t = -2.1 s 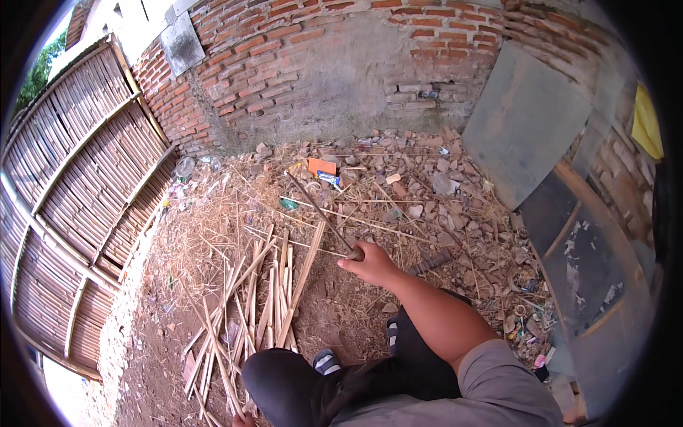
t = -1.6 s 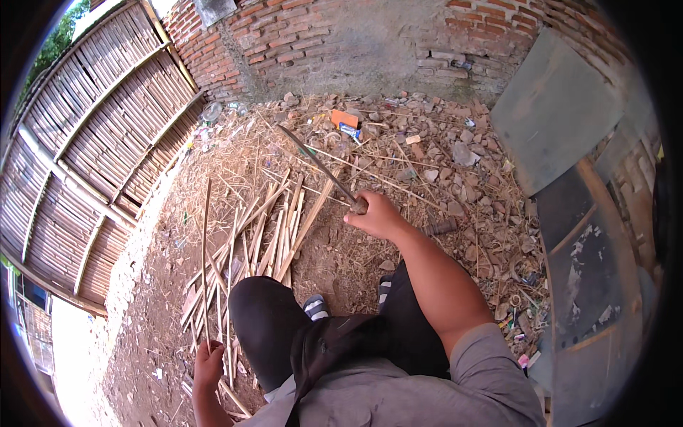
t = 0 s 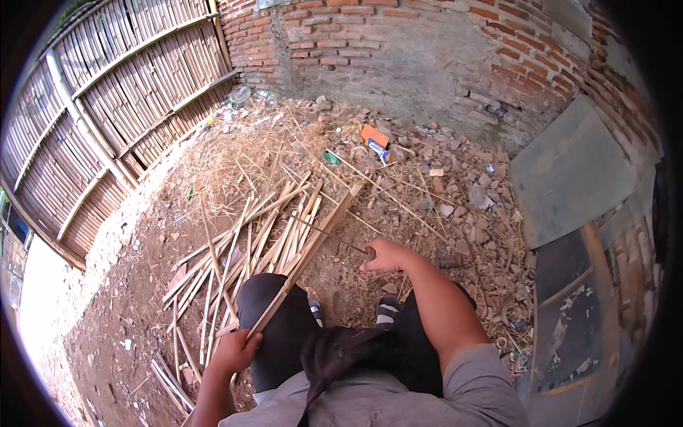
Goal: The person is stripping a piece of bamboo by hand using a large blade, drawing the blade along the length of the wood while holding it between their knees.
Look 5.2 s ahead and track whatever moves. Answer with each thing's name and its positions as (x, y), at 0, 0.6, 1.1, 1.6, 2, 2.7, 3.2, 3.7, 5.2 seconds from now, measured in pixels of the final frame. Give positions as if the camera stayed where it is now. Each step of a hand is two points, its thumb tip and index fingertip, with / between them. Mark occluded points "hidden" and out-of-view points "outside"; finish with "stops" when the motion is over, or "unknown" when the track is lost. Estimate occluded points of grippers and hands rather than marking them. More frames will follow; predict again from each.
long-bladed machete: (333, 236) (329, 246) (310, 276) (312, 268) (341, 228) (331, 243) (324, 248) stops
long flat bamboo strip: (292, 279) (303, 284) (303, 288) stops
right hand: (363, 273)/(364, 260) (367, 274)/(369, 260) (359, 289)/(360, 278) (360, 287)/(362, 274) (368, 267)/(374, 252) (367, 275)/(370, 263) stops

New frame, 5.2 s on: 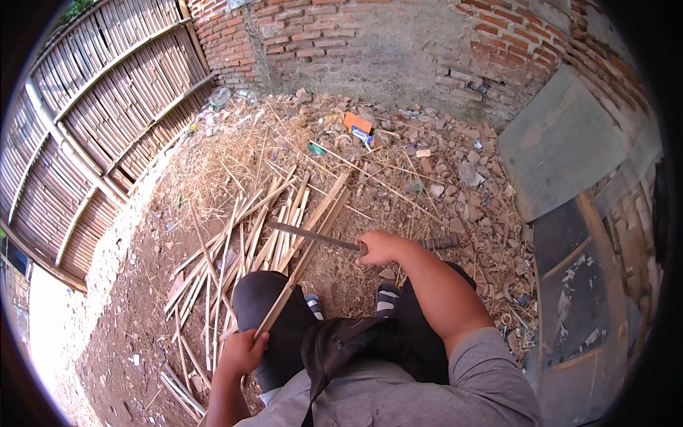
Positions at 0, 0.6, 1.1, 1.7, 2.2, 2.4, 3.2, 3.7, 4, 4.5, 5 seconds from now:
long-bladed machete: (316, 236) (317, 237) (316, 236) (316, 236) (318, 237) (316, 237) (317, 240) (311, 248) (332, 213) (338, 209) (334, 213)
right hand: (358, 266)/(360, 252) (358, 266)/(360, 252) (358, 266)/(360, 254) (357, 266)/(359, 252) (357, 266)/(359, 252) (357, 266)/(359, 253) (362, 262)/(364, 247) (359, 267)/(356, 248) (366, 250)/(369, 232) (367, 248)/(372, 232) (366, 253)/(369, 237)

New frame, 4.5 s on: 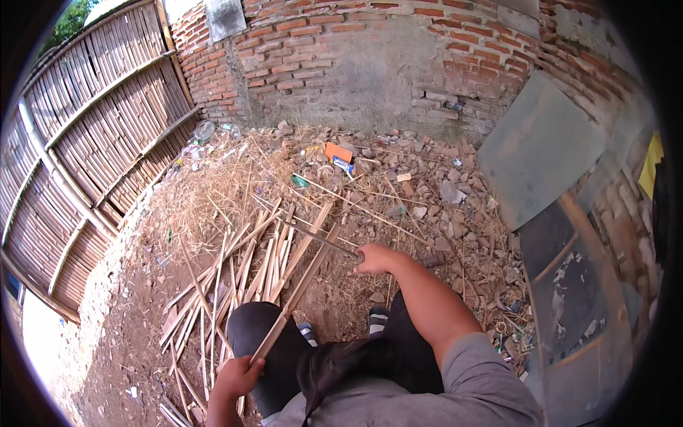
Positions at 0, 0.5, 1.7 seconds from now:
long-bladed machete: (322, 239) (318, 243) (303, 272)
right hand: (353, 275)/(357, 258) (352, 279)/(354, 264) (346, 296)/(344, 279)

